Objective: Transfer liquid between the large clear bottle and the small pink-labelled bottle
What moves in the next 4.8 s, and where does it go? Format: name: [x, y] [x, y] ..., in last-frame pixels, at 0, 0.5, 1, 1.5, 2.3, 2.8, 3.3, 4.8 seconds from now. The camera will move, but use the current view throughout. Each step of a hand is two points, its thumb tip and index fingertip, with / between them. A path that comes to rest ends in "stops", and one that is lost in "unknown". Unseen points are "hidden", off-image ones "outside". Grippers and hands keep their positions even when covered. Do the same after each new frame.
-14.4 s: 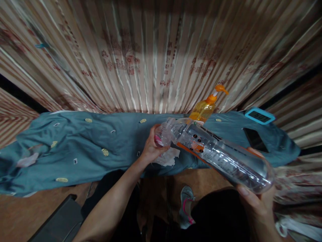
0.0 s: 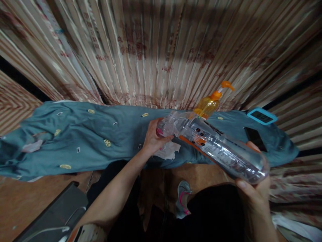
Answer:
right hand: [234, 177]/[246, 146] [230, 171]/[241, 146] [235, 167]/[241, 144] [238, 168]/[244, 145] stops

